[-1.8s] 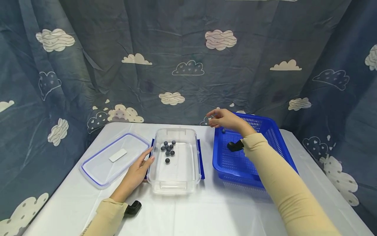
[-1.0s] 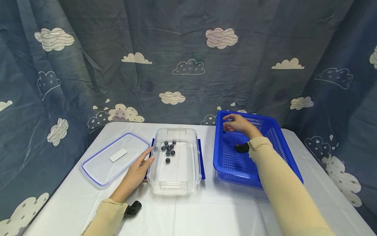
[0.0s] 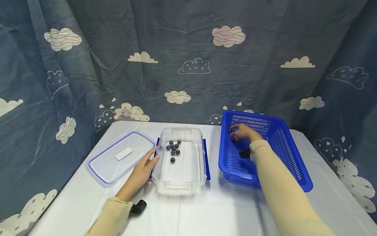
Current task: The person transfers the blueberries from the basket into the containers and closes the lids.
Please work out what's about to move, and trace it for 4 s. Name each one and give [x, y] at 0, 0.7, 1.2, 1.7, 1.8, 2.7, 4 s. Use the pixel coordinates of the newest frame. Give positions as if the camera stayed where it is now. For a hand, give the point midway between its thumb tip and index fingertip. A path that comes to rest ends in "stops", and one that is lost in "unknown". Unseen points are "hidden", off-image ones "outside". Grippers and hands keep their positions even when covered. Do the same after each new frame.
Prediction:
blueberry: [230, 130] [230, 132] [229, 132] [228, 130] [228, 130] [223, 122] [200, 128]
right hand: [236, 132] [235, 133] [235, 135] [233, 131] [233, 131] [228, 123] [206, 128]

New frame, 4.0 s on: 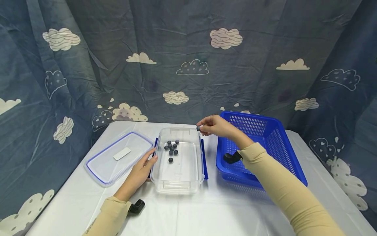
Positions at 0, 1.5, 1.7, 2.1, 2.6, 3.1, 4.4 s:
blueberry: [198, 128] hidden hidden [191, 143] stops
left hand: [163, 152] [151, 144] [139, 142] [117, 140] [99, 144] [97, 150] [93, 158]
right hand: [204, 128] [180, 141] [171, 144] [152, 151] [130, 161] [128, 164] [134, 157]

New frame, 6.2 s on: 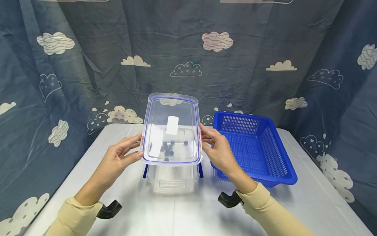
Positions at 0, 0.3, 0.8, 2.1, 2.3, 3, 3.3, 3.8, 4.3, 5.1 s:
clear lid with blue rim: [172, 130] [179, 129] [183, 125] [173, 128] [173, 130] [173, 142] [173, 148] [173, 151] stops
left hand: [150, 144] [156, 141] [156, 134] [153, 133] [154, 134] [157, 144] [157, 149] [158, 152] stops
right hand: [204, 132] [209, 130] [210, 128] [205, 122] [204, 124] [200, 137] [199, 144] [198, 147] stops

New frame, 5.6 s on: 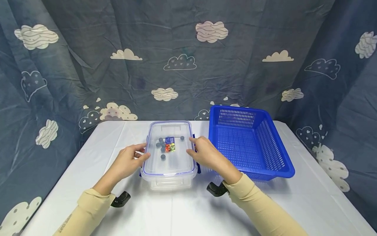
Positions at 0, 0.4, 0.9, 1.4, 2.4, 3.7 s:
right hand: [194, 144] [194, 146] [192, 147] [193, 155] [197, 152] unknown

